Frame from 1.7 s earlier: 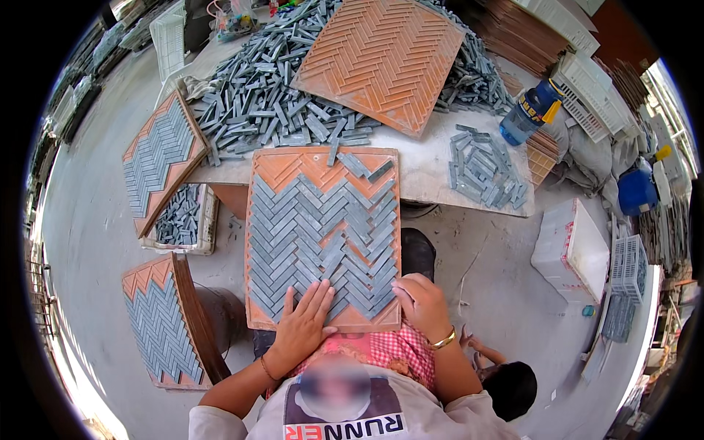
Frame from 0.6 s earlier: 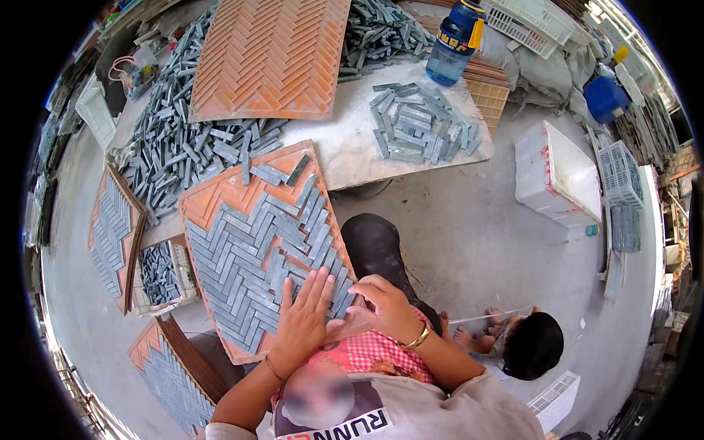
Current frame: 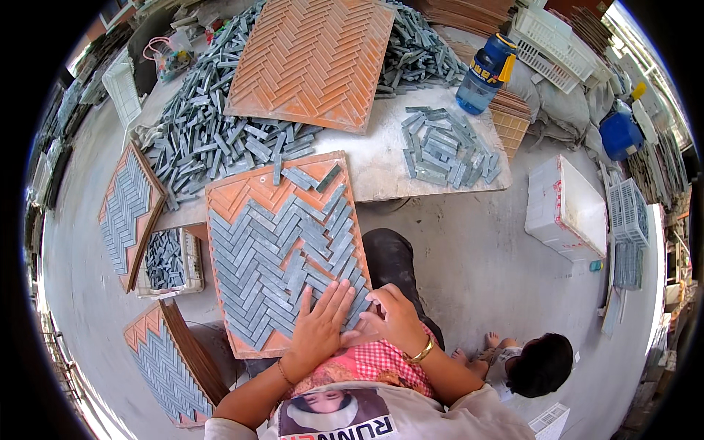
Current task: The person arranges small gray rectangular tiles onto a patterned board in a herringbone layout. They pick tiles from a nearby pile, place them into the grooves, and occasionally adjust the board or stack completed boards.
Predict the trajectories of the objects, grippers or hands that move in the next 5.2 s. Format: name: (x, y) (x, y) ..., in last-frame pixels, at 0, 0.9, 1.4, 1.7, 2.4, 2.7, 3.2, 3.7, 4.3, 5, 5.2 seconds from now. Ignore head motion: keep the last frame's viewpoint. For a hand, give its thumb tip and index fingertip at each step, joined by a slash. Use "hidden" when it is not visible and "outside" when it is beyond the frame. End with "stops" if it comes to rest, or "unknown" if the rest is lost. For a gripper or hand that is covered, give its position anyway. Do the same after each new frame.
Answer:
dark gray rectangular tile: (328, 178) (328, 178) (328, 178) (328, 178) (328, 178) (328, 178) (343, 201) (369, 311) (365, 317) stops
left hand: (359, 334)/(348, 290) (365, 340)/(349, 289) (362, 339)/(348, 290) (363, 340)/(348, 292) (360, 344)/(349, 298) (356, 340)/(347, 299) (331, 333)/(323, 301) (328, 335)/(327, 309) (333, 337)/(337, 321) (332, 334)/(336, 311) (331, 331)/(332, 306)
right hand: (363, 315)/(370, 299) (369, 314)/(376, 308) (370, 322)/(372, 312) (371, 322)/(373, 312) (373, 292)/(377, 286) (360, 244)/(364, 239) (355, 201)/(352, 193) (382, 305)/(382, 299) (365, 311)/(371, 303) (356, 291)/(380, 253) (339, 290)/(360, 257)

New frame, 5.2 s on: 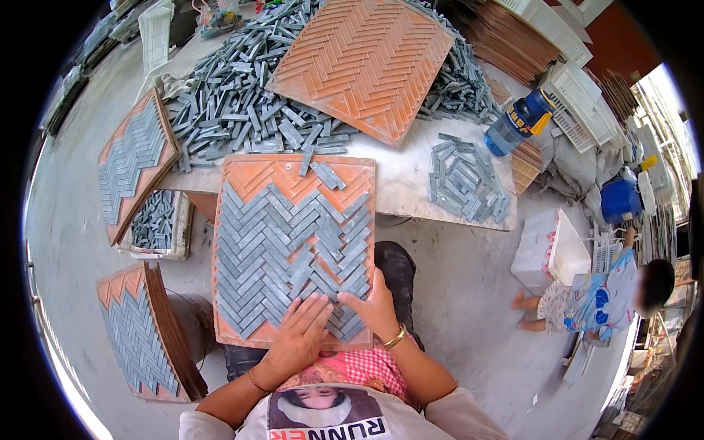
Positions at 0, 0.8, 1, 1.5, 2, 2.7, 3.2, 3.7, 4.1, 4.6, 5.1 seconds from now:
left hand: (322, 332)/(329, 307) (320, 329)/(326, 307) (319, 329)/(325, 307) (316, 318)/(320, 292) (331, 322)/(328, 287) (353, 341)/(330, 292) (353, 348)/(352, 303) (361, 353)/(372, 309) (365, 355)/(383, 317) (316, 287)/(295, 243) (318, 289)/(299, 248)
right hand: (338, 293)/(363, 265) (352, 293)/(380, 261) (342, 304)/(365, 271) (347, 298)/(367, 266) (359, 299)/(369, 282) (343, 309)/(358, 296) (367, 292)/(356, 295) (376, 291)/(355, 291) (386, 279)/(375, 274) (318, 301)/(340, 248) (320, 280)/(341, 224)

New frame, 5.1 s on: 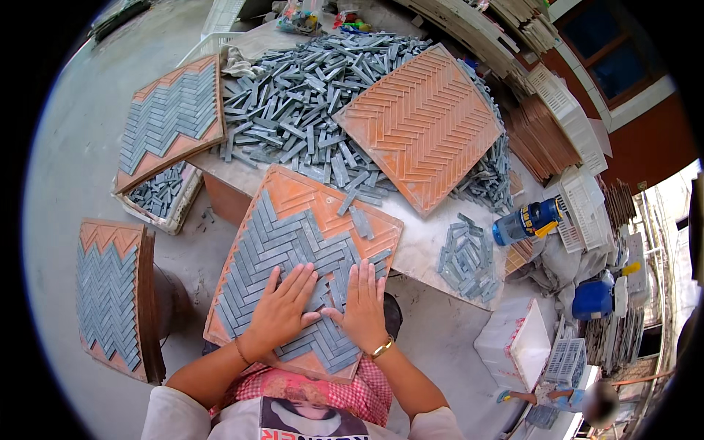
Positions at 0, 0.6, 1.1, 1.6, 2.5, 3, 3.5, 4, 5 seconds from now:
left hand: (319, 317)/(314, 275) (321, 315)/(316, 275) (320, 316)/(317, 276) (323, 321)/(313, 274) (297, 329)/(298, 318) (285, 335)/(288, 324) (287, 335)/(290, 322) (310, 351)/(307, 312) (309, 357)/(296, 312)
right hand: (321, 309)/(357, 266) (334, 302)/(333, 270) (340, 307)/(334, 275) (331, 305)/(326, 288) (323, 315)/(315, 305) (323, 315)/(314, 309) (313, 316)/(310, 312) (347, 281)/(347, 273) (316, 302)/(327, 289)

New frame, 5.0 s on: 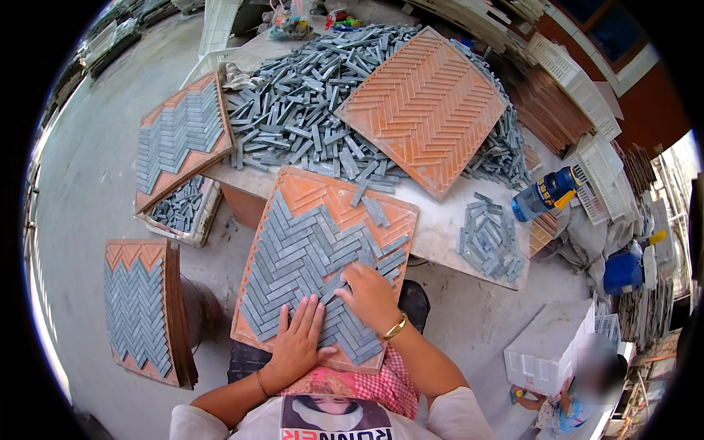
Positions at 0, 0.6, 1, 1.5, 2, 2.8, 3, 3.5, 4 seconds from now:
right hand: (339, 295)/(348, 281) (341, 289)/(348, 277) (347, 291)/(353, 285) (351, 294)/(353, 279) (350, 298)/(354, 283) (362, 314)/(368, 301) (362, 319)/(365, 305) (385, 304)/(396, 294) (357, 297)/(356, 287)

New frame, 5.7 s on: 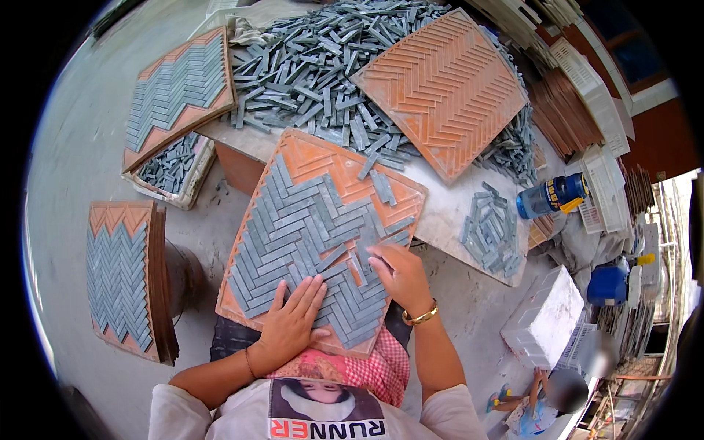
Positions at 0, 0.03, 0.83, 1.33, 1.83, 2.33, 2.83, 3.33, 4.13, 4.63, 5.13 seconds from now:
left hand: (327, 335)/(320, 287) (327, 334)/(321, 287) (320, 335)/(317, 292) (313, 309)/(316, 296) (311, 313)/(316, 302) (306, 325)/(319, 299) (325, 280)/(332, 254) (329, 269)/(329, 260) (341, 287)/(347, 251) (343, 332)/(349, 291) (344, 324)/(353, 284)
right hand: (371, 260)/(370, 247) (373, 262)/(374, 250) (345, 262)/(348, 251) (341, 255)/(347, 247) (336, 264)/(337, 248) (345, 258)/(345, 255) (353, 259)/(356, 244) (351, 268)/(356, 254) (363, 266)/(367, 249) (362, 295)/(389, 272) (368, 289)/(392, 269)

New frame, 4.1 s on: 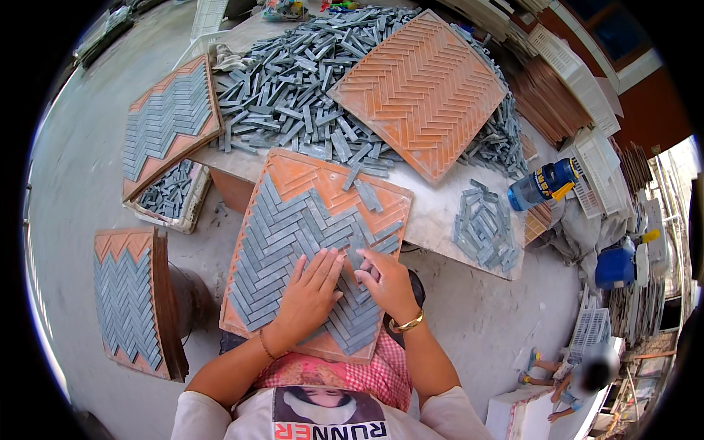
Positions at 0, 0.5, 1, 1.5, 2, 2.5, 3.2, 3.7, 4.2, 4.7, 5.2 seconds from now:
left hand: (338, 297)/(339, 261) (345, 340)/(346, 300) (344, 333)/(349, 293) (352, 300)/(357, 292) (347, 304)/(358, 285) (351, 333)/(355, 294) (362, 329)/(354, 283) (360, 325)/(353, 279) (354, 306)/(338, 259) (358, 302)/(336, 257) (357, 304)/(349, 268)
right hand: (357, 275)/(360, 257) (359, 303)/(383, 278) (364, 296)/(387, 275) (376, 283)/(383, 274) (376, 281)/(383, 276) (379, 291)/(385, 286) (375, 274)/(389, 264) (377, 275)/(390, 265) (379, 268)/(388, 258) (353, 269)/(350, 254) (358, 252)/(357, 236)

